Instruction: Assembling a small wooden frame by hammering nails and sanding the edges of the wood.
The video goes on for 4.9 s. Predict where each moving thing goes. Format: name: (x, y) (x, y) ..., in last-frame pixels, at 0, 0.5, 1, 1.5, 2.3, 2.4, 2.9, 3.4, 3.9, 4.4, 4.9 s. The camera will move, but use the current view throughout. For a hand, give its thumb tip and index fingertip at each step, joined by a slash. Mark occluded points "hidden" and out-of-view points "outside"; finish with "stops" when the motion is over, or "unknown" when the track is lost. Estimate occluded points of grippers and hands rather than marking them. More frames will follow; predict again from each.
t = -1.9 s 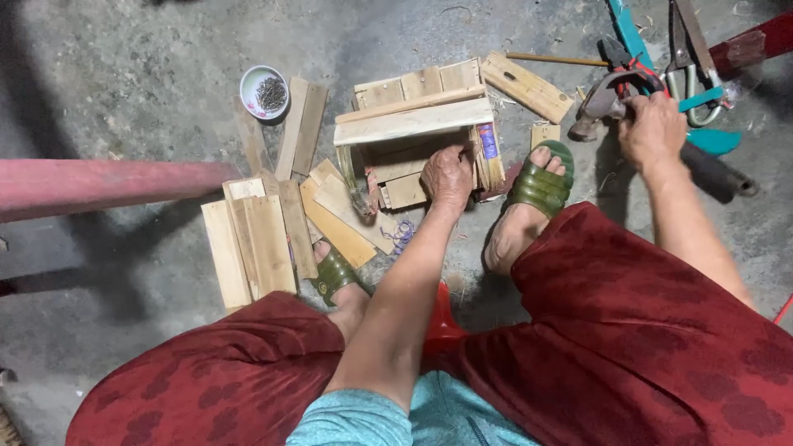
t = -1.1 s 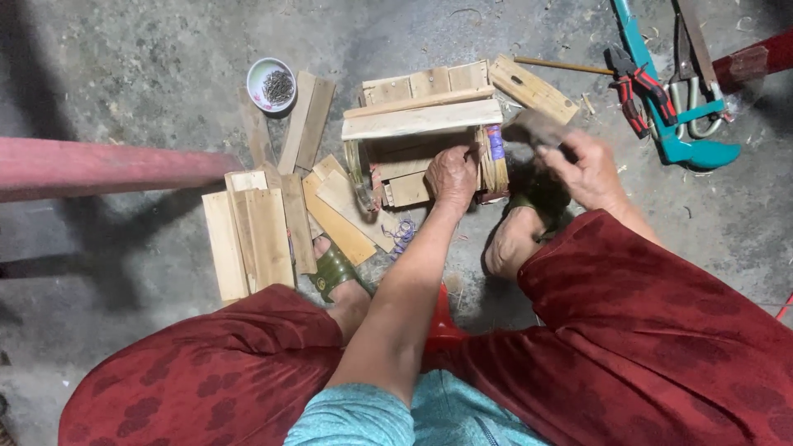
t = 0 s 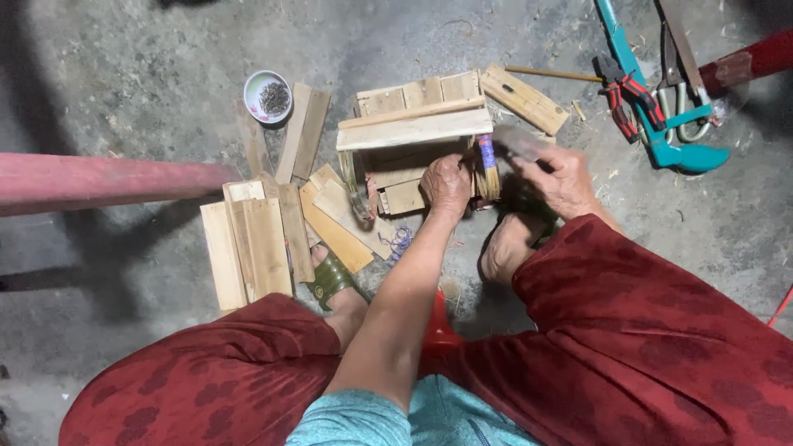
claw hammer with black handle: (533, 152) (521, 154) (520, 154) (530, 143) (529, 145) (523, 146) (524, 145) (524, 150) (539, 140) (521, 140) (532, 140)
right hand: (516, 162)/(517, 148) (507, 163)/(506, 147) (511, 166)/(510, 152) (521, 158)/(524, 136) (515, 152)/(516, 135) (517, 157)/(518, 140) (518, 157)/(522, 134) (510, 158)/(510, 150) (531, 155)/(531, 147) (519, 154)/(518, 148) (523, 151)/(521, 142)

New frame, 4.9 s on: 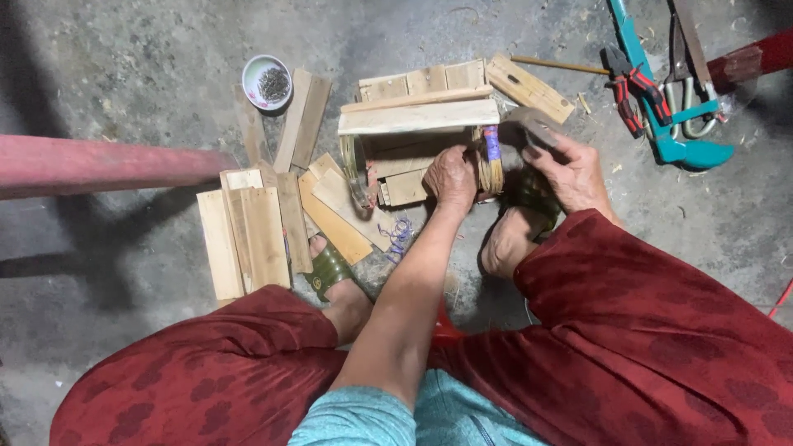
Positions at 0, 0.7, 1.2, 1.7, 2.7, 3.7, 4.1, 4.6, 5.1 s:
claw hammer with black handle: (540, 136) (545, 136) (531, 140) (544, 138) (555, 160) (557, 139) (570, 149) (549, 142) (544, 144)
small wooden frame: (419, 133) (422, 131) (422, 134) (420, 131) (429, 134) (434, 138) (435, 139) (432, 136) (430, 135)
left hand: (465, 160)/(466, 153) (465, 160)/(470, 154) (465, 159)/(468, 156) (464, 157)/(468, 153) (477, 158)/(479, 157) (472, 162)/(472, 166) stops
right hand: (531, 148)/(529, 138) (536, 151)/(536, 137) (525, 155)/(525, 140) (536, 152)/(535, 137) (548, 174)/(544, 176) (546, 153)/(545, 150) (569, 152)/(571, 153) (548, 153)/(548, 163) (534, 156)/(532, 148)

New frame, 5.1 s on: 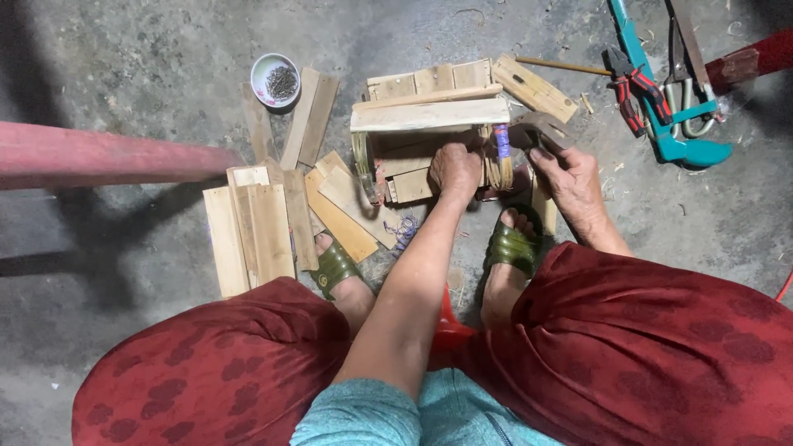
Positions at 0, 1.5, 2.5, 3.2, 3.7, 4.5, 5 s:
claw hammer with black handle: (545, 140) (550, 142) (543, 134) (536, 142) (534, 146) stops
right hand: (535, 151)/(533, 144) (539, 155)/(537, 153) (533, 144)/(529, 147) (526, 157)/(527, 143) stops

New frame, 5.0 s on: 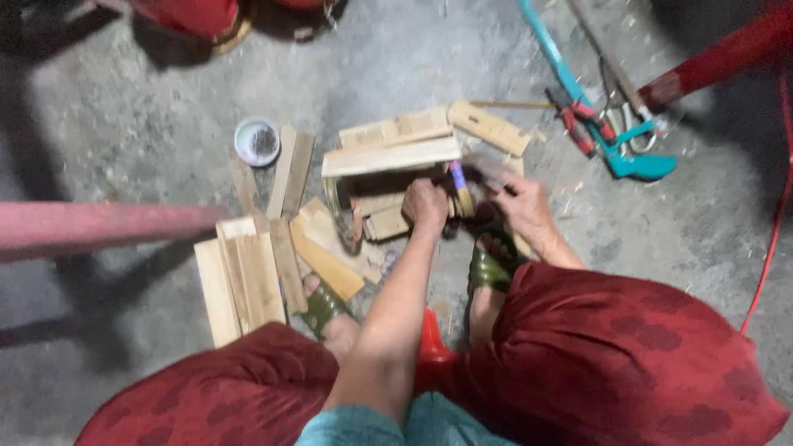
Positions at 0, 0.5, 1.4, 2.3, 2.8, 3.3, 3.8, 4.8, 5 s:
claw hammer with black handle: (493, 177) (488, 182) (481, 180) (540, 173) (519, 166) (485, 172) (498, 164) (487, 166) (483, 167)
right hand: (485, 187)/(483, 178) (472, 185)/(472, 175) (475, 186)/(486, 193) (542, 175)/(541, 177) (513, 172)/(513, 174) (479, 178)/(479, 174) (493, 170)/(491, 177) (477, 174)/(475, 167) (477, 174)/(476, 165)

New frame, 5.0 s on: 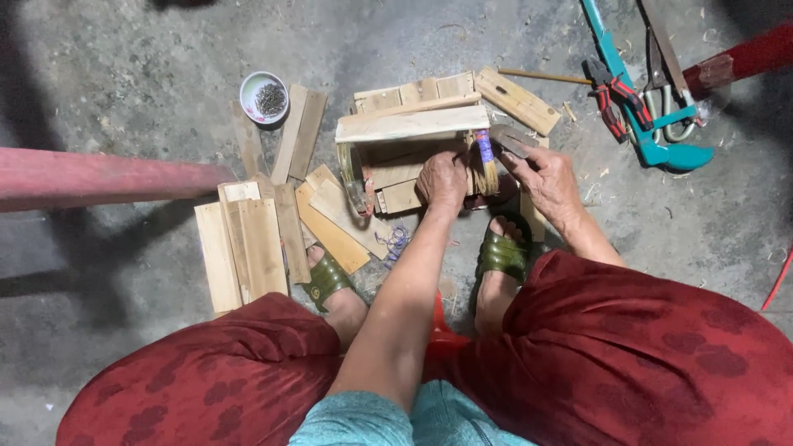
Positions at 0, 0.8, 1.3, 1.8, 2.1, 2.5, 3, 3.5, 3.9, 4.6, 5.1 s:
claw hammer with black handle: (514, 147) (537, 144) (522, 149) (534, 146) (522, 152) (529, 149) (523, 145) (539, 144) (549, 143) (544, 143) (522, 158)
right hand: (506, 155)/(506, 145) (521, 149)/(524, 169) (514, 148)/(514, 174) (521, 150)/(523, 177) (508, 160)/(509, 163) (518, 162)/(518, 154) (508, 151)/(510, 143) (520, 143)/(521, 160) (533, 151)/(532, 166) (530, 155)/(531, 132) (492, 147)/(501, 133)

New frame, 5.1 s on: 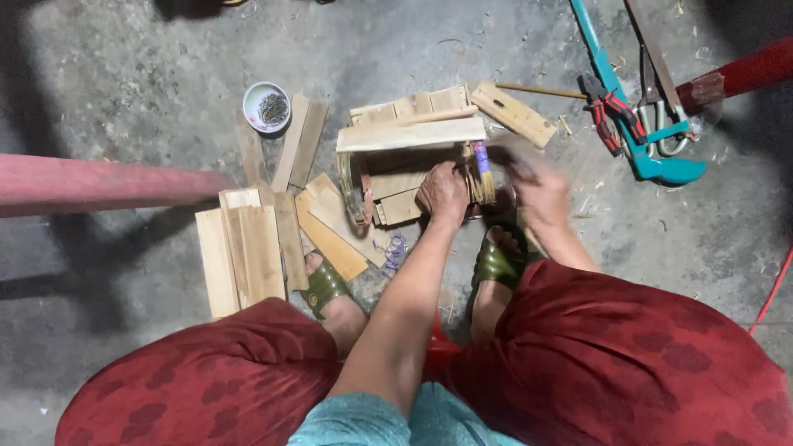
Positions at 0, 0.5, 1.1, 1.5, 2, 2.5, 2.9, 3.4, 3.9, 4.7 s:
claw hammer with black handle: (520, 167) (573, 147) (569, 174) (569, 174) (569, 174) (569, 174) (569, 174) (568, 166) (553, 146) (534, 149)
left hand: (455, 172)/(459, 170) (455, 167)/(456, 169) (458, 169)/(451, 163) (466, 166)/(459, 150) (466, 163)/(463, 152) (460, 162)/(461, 165) stops
right hand: (491, 156)/(500, 142) (565, 151)/(584, 133) (467, 163)/(477, 159) (473, 165)/(481, 154) (485, 162)/(480, 160) (485, 170)/(487, 166) (484, 168)/(487, 164) (556, 177)/(576, 167) (548, 157)/(546, 151) (530, 165)/(524, 155)

